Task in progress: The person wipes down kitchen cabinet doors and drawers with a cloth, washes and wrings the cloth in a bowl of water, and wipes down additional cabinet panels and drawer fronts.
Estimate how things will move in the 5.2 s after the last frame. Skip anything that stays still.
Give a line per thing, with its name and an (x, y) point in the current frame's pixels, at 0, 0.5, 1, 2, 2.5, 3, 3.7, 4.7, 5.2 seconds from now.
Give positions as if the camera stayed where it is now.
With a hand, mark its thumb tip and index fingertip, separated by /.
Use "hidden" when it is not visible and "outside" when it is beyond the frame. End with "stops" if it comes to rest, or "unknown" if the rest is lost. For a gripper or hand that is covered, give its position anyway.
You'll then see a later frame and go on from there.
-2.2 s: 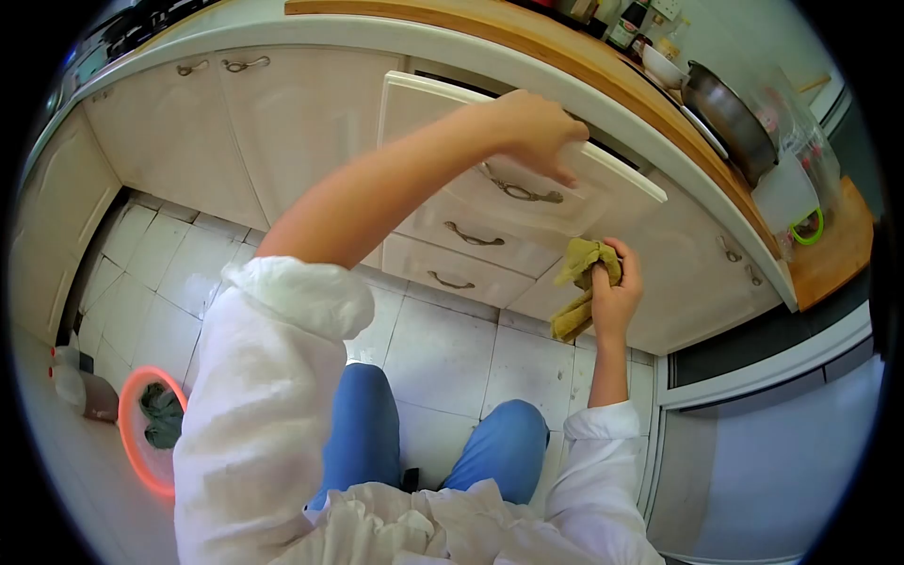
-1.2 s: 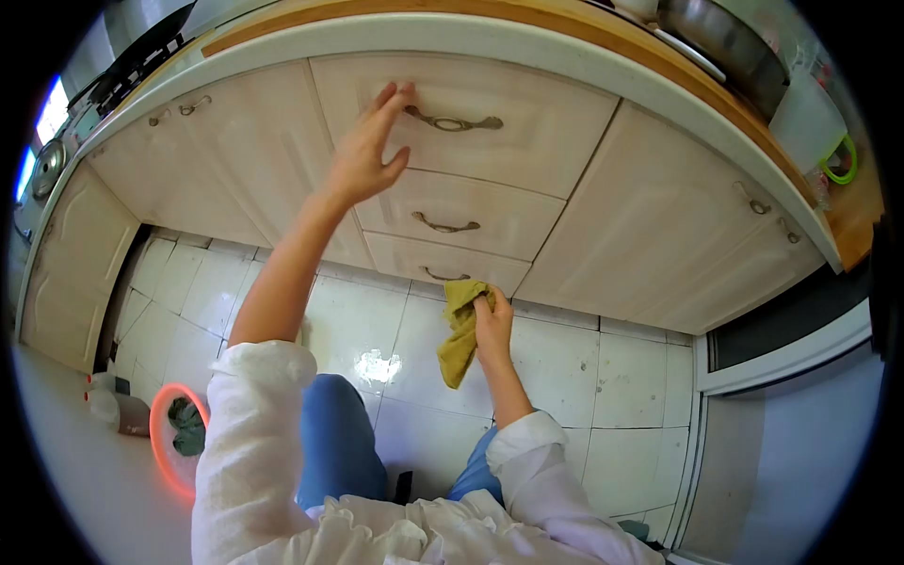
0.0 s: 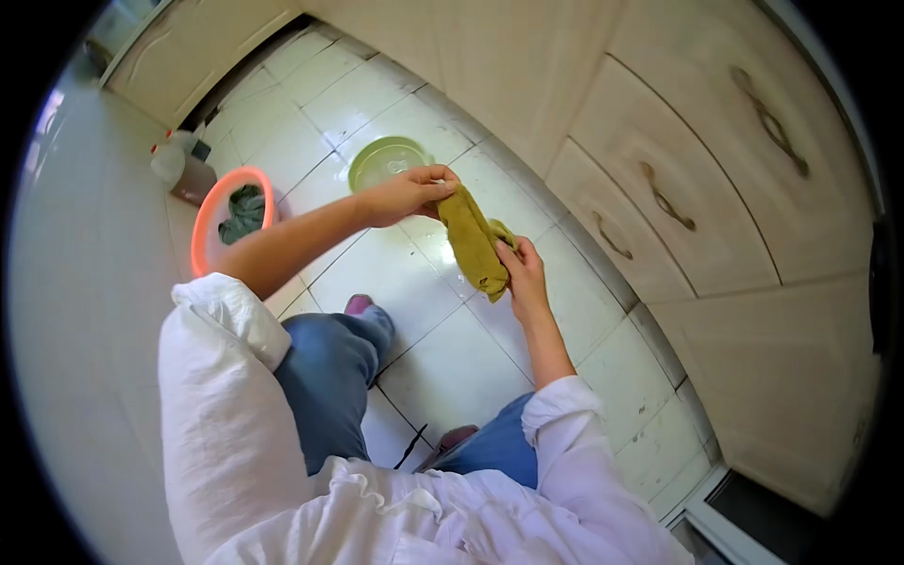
olive-yellow cloth: (475, 242) (377, 150) (382, 184) (382, 184) (488, 251) (504, 222) (501, 252) (495, 255) (488, 260)
green plastic bowl: (390, 168) (390, 168) (384, 178) (490, 244) stops
left hand: (448, 185)/(454, 191) (338, 139)/(347, 138) (355, 194)/(353, 190) (447, 238)/(454, 224) (483, 231)/(488, 224) (473, 177)/(483, 174) (477, 236)/(481, 238) (481, 221)/(487, 220) (487, 216)/(489, 215)
right hand: (497, 236)/(494, 233) (403, 148)/(408, 150) (408, 182)/(419, 179) (518, 262)/(533, 247) (489, 231)/(492, 227) (526, 210)/(523, 208) (501, 242)/(503, 242) (506, 233)/(514, 238) (471, 225)/(482, 225)

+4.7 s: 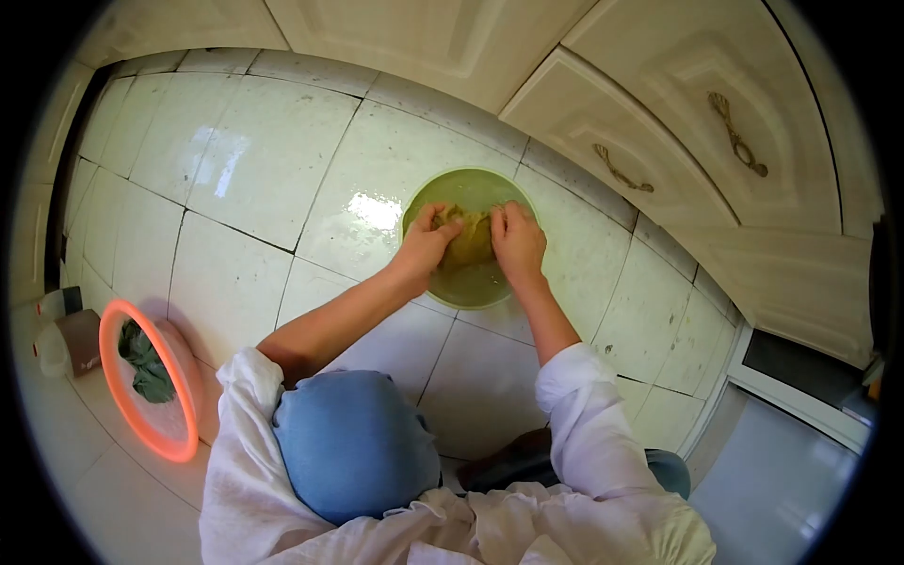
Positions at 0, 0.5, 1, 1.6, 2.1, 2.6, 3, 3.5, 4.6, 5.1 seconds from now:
olive-yellow cloth: (469, 237) (463, 248) (456, 259) (453, 238) (445, 242) (433, 245) (457, 237) (446, 220) (433, 224) (442, 230)
left hand: (456, 221)/(457, 208) (460, 207)/(450, 195) (462, 223)/(470, 218) (479, 212)/(471, 188) (475, 215)/(485, 216) (439, 280)/(458, 270) (508, 210)/(507, 219) (490, 216)/(514, 220) (464, 263)/(465, 260) (511, 272)/(495, 265)
right hand: (489, 214)/(502, 216) (446, 236)/(461, 226) (477, 215)/(484, 225) (477, 248)/(480, 230) (495, 227)/(505, 222) (482, 266)/(484, 261) (505, 277)/(495, 270) (518, 246)/(514, 232) (491, 256)/(488, 247) (528, 280)/(527, 245)

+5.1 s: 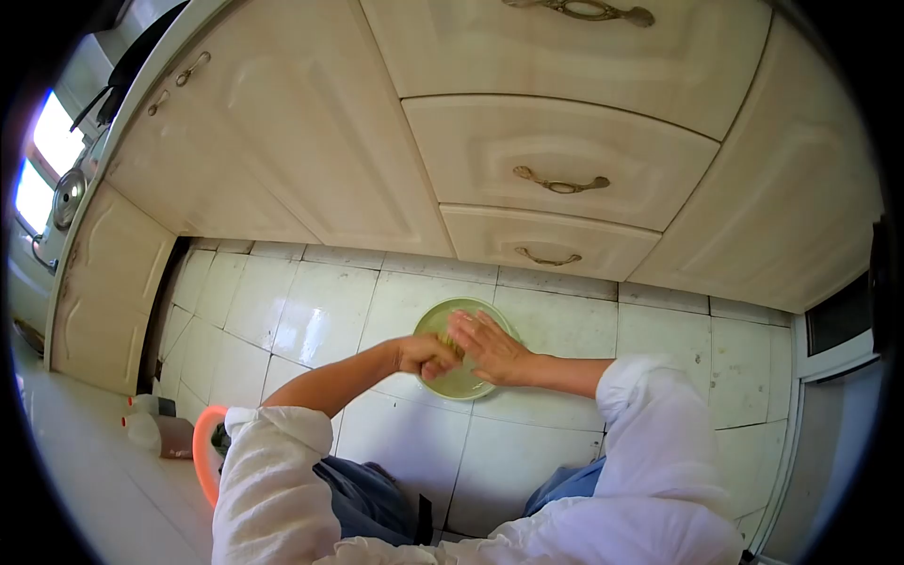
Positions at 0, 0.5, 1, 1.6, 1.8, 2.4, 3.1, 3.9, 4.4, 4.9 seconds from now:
olive-yellow cloth: (446, 349) (446, 358) (445, 367) (485, 286) (484, 270) (570, 277) (604, 313) (583, 340) (725, 282) (725, 239)
cream drawer with metal handle: (562, 185) (562, 185) (562, 185) (562, 185) (562, 185) (562, 185) (562, 185) (562, 185) (564, 183) (560, 269)
left hand: (460, 355)/(447, 353) (445, 376)/(441, 372) (444, 366)/(446, 358) (475, 301)/(485, 289) (463, 268)/(478, 264) (496, 245)/(506, 261) (568, 313)/(583, 285) (559, 239)/(562, 200) (579, 213)/(587, 192) (570, 306)/(582, 289)
right hand: (473, 357)/(451, 332) (449, 374)/(454, 366) (444, 396)/(452, 384) (491, 266)/(489, 259) (485, 234)/(481, 237) (636, 243)/(615, 236) (661, 251)/(630, 238) (624, 321)/(631, 326) (770, 314)/(766, 276) (726, 273)/(725, 243)

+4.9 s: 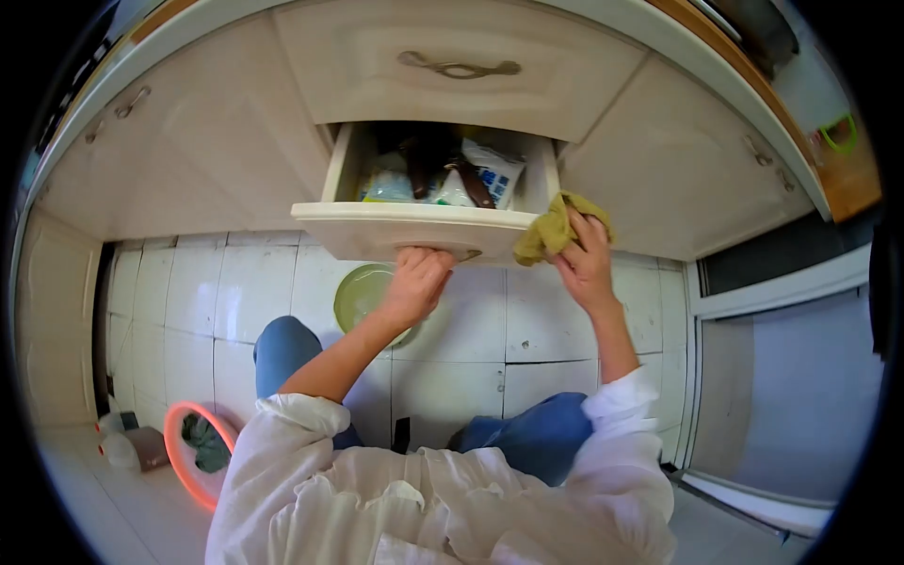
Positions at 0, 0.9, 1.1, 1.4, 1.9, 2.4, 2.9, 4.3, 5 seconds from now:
olive-yellow cloth: (558, 227) (536, 233) (543, 235) (311, 233) (329, 226) (330, 213) (549, 215) (546, 247) (506, 248)
cream drawer with metal handle: (439, 247) (430, 252) (418, 255) (423, 246) (423, 246) (423, 246) (433, 234) (462, 229) (458, 233)
left hand: (447, 274)/(453, 263) (420, 286)/(437, 278) (402, 287)/(409, 278) (304, 275)/(284, 251) (315, 193)/(299, 170) (318, 195)/(305, 171) (485, 197)/(479, 179) (487, 183)/(491, 164) (490, 180)/(494, 162)
right hand: (558, 250)/(556, 231) (549, 250)/(536, 236) (544, 261)/(539, 233) (309, 284)/(279, 252) (336, 228)/(320, 194) (338, 211)/(323, 181) (535, 211)/(570, 192) (512, 234)/(532, 224) (482, 239)/(497, 237)

